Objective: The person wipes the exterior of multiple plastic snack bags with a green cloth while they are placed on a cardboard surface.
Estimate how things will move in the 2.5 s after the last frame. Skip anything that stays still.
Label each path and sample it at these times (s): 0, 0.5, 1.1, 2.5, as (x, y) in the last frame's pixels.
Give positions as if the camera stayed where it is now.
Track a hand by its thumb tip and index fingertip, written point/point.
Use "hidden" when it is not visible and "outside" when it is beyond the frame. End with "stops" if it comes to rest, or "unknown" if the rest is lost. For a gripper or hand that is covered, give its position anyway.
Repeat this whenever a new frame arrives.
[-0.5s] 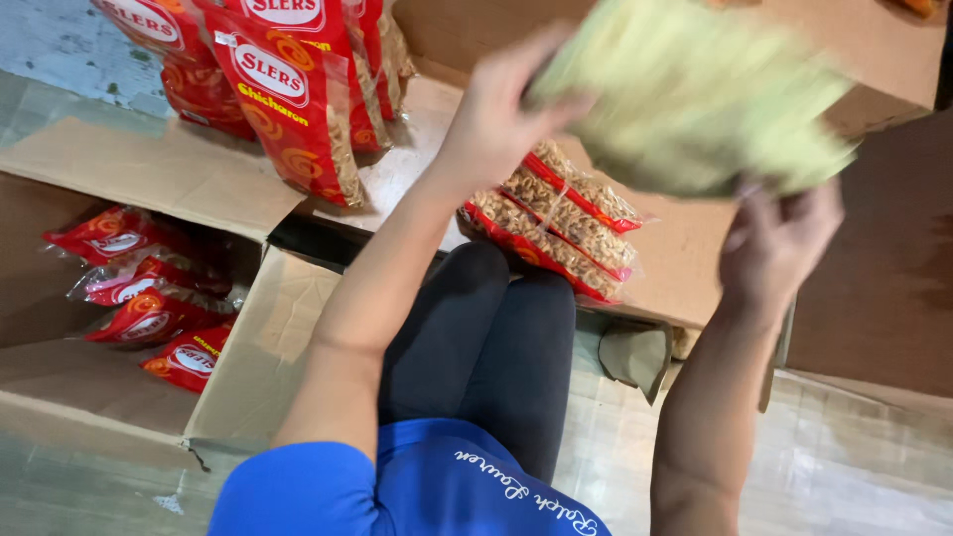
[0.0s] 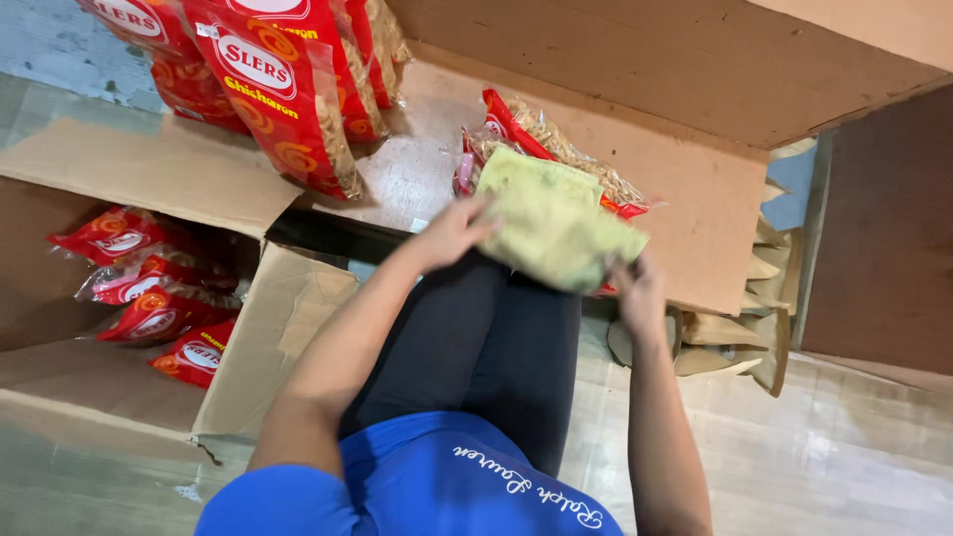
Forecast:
green cloth: (554, 220) (540, 201) (574, 213) (606, 230)
left hand: (507, 228)/(511, 212) (511, 229)/(487, 205) (579, 218)/(589, 211) (527, 188)/(536, 148)
right hand: (602, 260)/(613, 238) (580, 255)/(593, 235) (619, 221)/(624, 200) (598, 258)/(575, 223)

